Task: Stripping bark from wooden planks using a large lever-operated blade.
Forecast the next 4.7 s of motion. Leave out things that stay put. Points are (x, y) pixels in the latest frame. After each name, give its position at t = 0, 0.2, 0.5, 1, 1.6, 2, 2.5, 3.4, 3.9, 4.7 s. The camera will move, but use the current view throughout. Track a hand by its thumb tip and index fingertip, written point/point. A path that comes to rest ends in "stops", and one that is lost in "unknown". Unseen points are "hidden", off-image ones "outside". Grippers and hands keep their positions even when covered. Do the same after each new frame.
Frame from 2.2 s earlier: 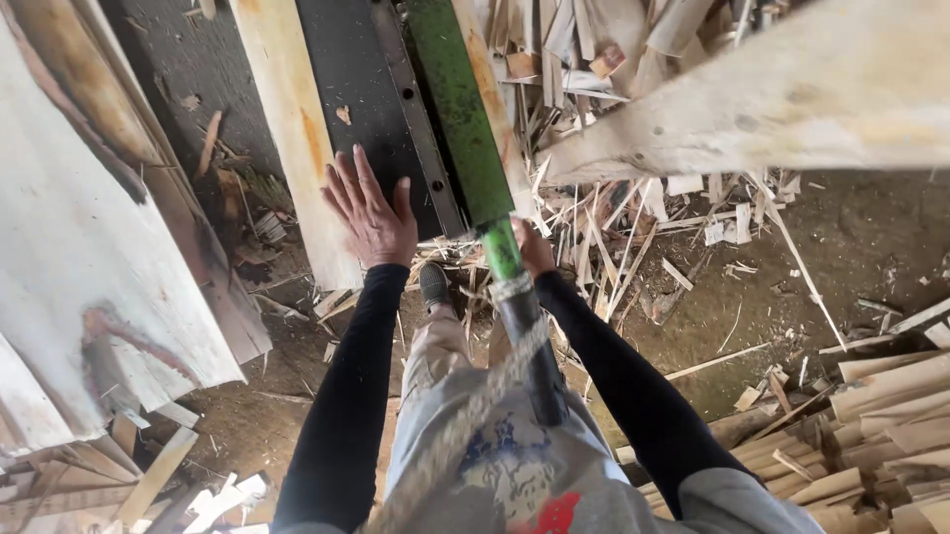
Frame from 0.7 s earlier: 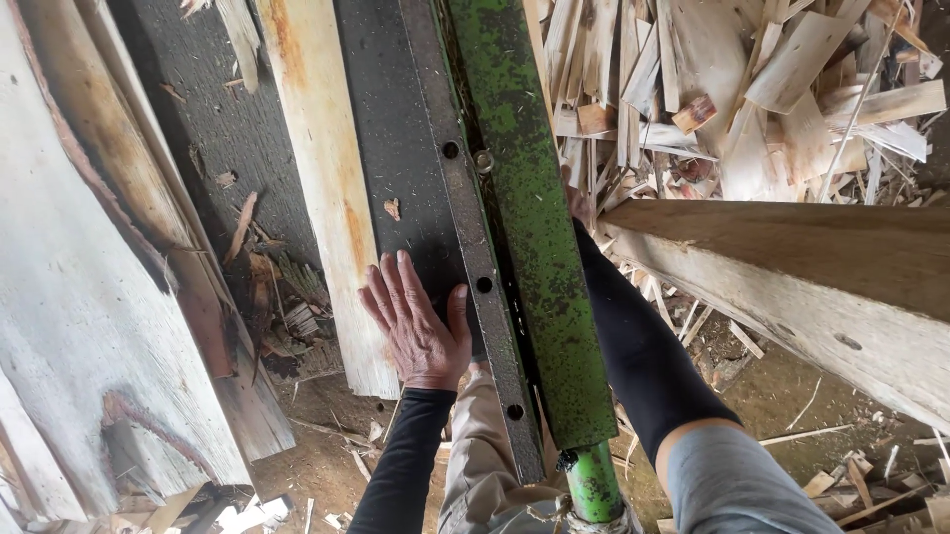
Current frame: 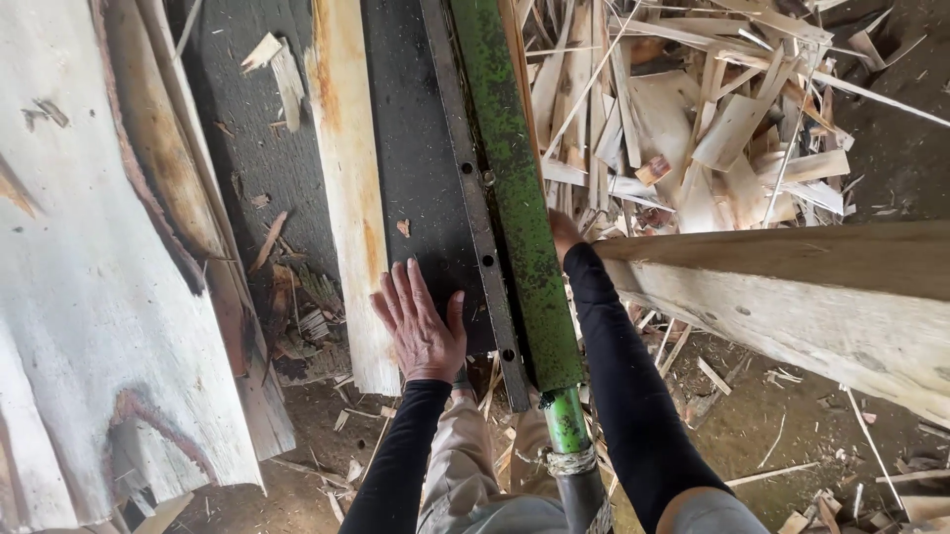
pale wood strip with orange stains: (353, 185) (353, 185) (353, 185) (353, 185) (353, 185) (353, 185) (298, 203) outside hidden hidden
bundle of thin wood strips: (522, 104) (526, 97) (571, 170) (690, 183) (251, 239) (132, 323) (132, 323) (132, 323) (132, 323) hidden
left hand: (457, 294)/(408, 263) (455, 298)/(404, 268) (453, 305)/(404, 273) (462, 308)/(418, 274) (502, 358)/(471, 315) (423, 382)/(398, 350) (423, 339)/(359, 301) (165, 400)/(85, 400) (328, 294)/(254, 279) (238, 500)/(246, 465)
right hand: (554, 240)/(549, 220) (554, 255)/(547, 233) (602, 238)/(599, 235) (674, 363)/(664, 292) (127, 312)/(184, 234) (381, 367)/(368, 273) (585, 357)/(579, 341) (507, 392)/(503, 374) (513, 394)/(511, 376) (361, 358)/(362, 325)

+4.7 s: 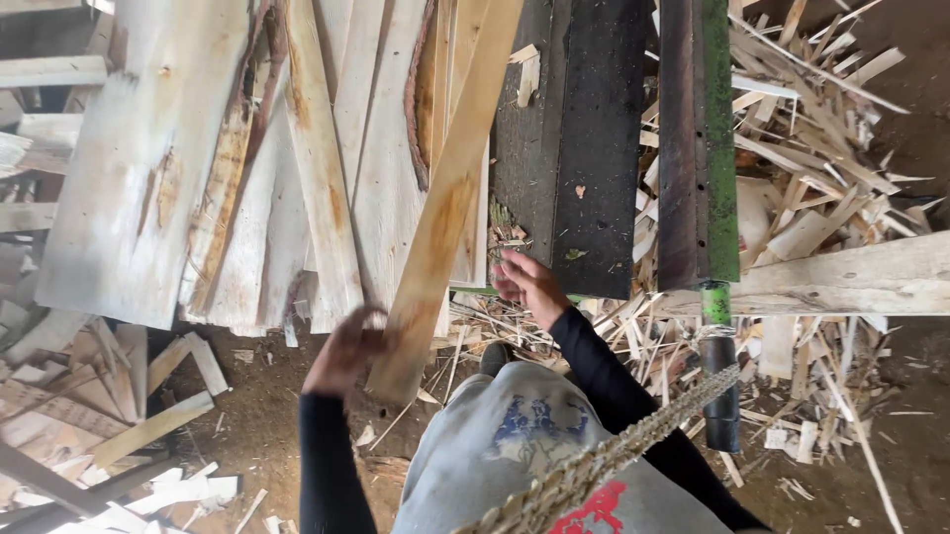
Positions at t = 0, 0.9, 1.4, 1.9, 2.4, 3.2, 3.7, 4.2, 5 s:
green lever blade with handle: (702, 156) (702, 156) (702, 156) (702, 191) (691, 213) (679, 205) (710, 167) (720, 173) (719, 143)
long yellowish wood strip: (453, 185) (358, 260) (360, 238) (347, 198) (391, 142) (421, 142) (528, 172) (588, 186) (411, 201)
left hand: (378, 332)/(388, 314) (394, 278)/(373, 249) (340, 246)/(330, 217) (274, 223)/(266, 200) (316, 127)/(313, 122) (446, 142)/(433, 137) (501, 178)/(489, 163) (554, 318)/(517, 271) (362, 279)/(379, 253)
right hand: (506, 265)/(501, 253) (383, 268)/(373, 268) (518, 318)/(502, 308) (714, 373)/(705, 338) (668, 380)/(691, 352) (656, 376)/(683, 357) (674, 370)/(697, 357) (682, 366)/(703, 350) (691, 359)/(707, 350)

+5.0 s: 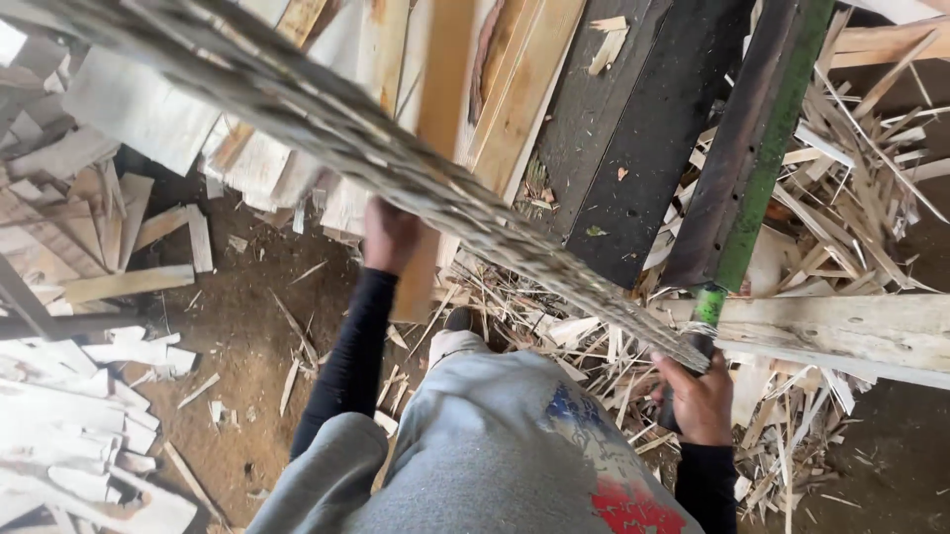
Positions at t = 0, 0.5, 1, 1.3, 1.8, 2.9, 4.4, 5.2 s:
green lever blade with handle: (754, 148) (705, 161) (707, 168) (721, 184) (682, 181) stops
long yellowish wood strip: (442, 104) (256, 68) stops
long pale wood strip with a knot: hidden hidden (510, 79) (536, 97) (526, 92) (442, 143) (317, 155) (390, 78)
left hand: (373, 191)/(397, 174) (480, 206)/(452, 159) (473, 197)/(465, 180) (514, 203)/(486, 166) (511, 204)/(483, 158) (398, 269)/(417, 270) (171, 178)/(194, 167) (470, 106)/(467, 102)
right hand: (660, 356)/(678, 354) (655, 382)/(664, 367) (655, 374)/(664, 363) (657, 371)/(668, 364) (661, 385)/(635, 380) (429, 195)/(429, 189) (499, 133)/(495, 134) (660, 353)/(638, 338)

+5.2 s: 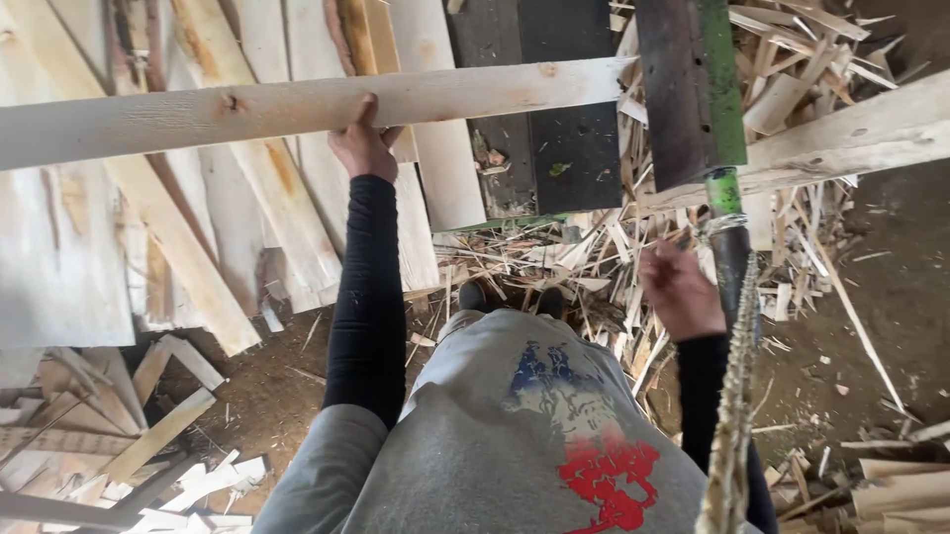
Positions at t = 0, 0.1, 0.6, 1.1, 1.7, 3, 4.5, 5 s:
green lever blade with handle: (695, 96) (695, 96) (741, 109) (646, 99) outside stops
pale wood strip with orange stains: (264, 163) (264, 163) (264, 163) (264, 163) (264, 163) (264, 163) (59, 147) (117, 121)
long pale wood strip with a knot: (267, 110) (283, 104) (316, 104) (296, 134) (158, 196) outside stops
straight pale wood strip: (264, 44) (264, 44) (264, 44) (264, 44) (264, 44) (264, 44) (253, 84) (269, 46)
left hand: (369, 96)/(363, 93) (374, 92)/(368, 88) (377, 91)/(367, 84) (371, 104)/(365, 97) (304, 162)/(296, 151) (355, 223)/(350, 198) (223, 258)/(167, 209) (256, 250)/(205, 208)
right hand: (689, 250)/(658, 245) (786, 261)/(721, 247) (738, 296)/(756, 262) (659, 280)/(677, 253) (664, 250)/(659, 226) (430, 207)/(454, 173) (286, 197)/(307, 147) (319, 180)/(337, 148)

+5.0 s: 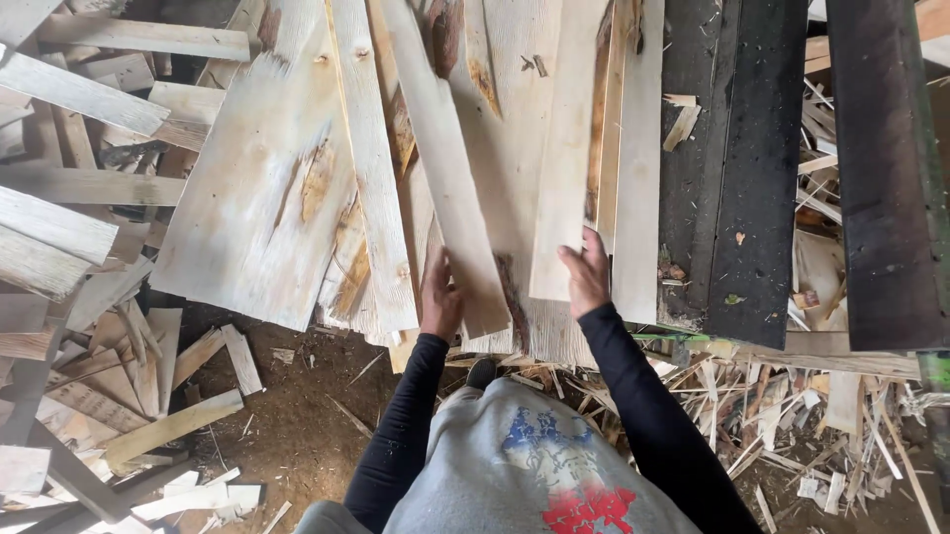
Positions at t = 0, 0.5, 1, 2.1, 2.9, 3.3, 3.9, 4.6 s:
pale wood strip with orange stains: (445, 163) (491, 167) (513, 186) (513, 186) (507, 164) (500, 158) stops
straight pale wood strip: (567, 141) (577, 164) (473, 185) (440, 205) (406, 183) stops
left hand: (461, 289)/(435, 242) (522, 297)/(501, 255) (469, 261)/(464, 241) (446, 273)/(428, 248) (519, 293)/(509, 273) (538, 310)/(519, 277) (536, 307)/(528, 280) (540, 307)/(534, 283)
right hand: (557, 249)/(568, 227) (582, 301)/(589, 272) (511, 307)/(512, 269) (489, 337)/(486, 295) (530, 326)/(550, 279) (607, 289)/(646, 258) (616, 283)/(662, 255) (619, 276)/(664, 251)

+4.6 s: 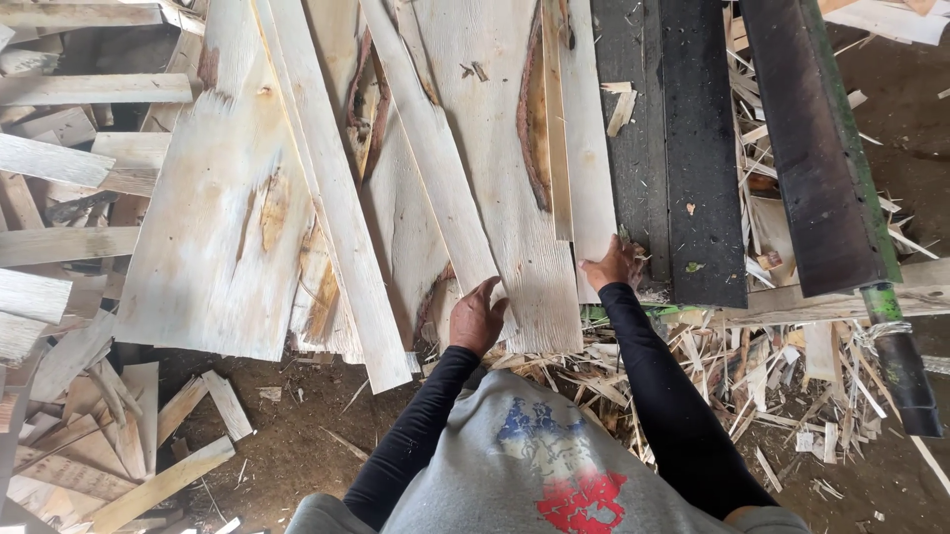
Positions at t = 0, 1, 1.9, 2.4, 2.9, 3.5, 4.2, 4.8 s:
green lever blade with handle: (821, 156) (821, 156) (870, 198) (800, 211) (868, 215) (869, 207) (844, 211) (862, 206)
wide pale wood strip: (586, 141) (714, 159) (723, 272) (726, 215) (738, 205) (732, 200) (656, 191) (806, 201)
left hand: (505, 300)/(496, 277) (602, 201)/(608, 183) (556, 327)/(555, 300) (581, 202)/(583, 185) (592, 199)/(594, 187) (588, 197)/(590, 180) (583, 197)/(579, 191) (663, 286)/(647, 283)
right hand: (582, 260)/(621, 230) (605, 288)/(613, 274) (861, 355)/(857, 320) (793, 357)/(820, 319) (859, 354)/(868, 326) (885, 329)/(873, 314) (822, 368)/(842, 345) (834, 356)/(855, 328)

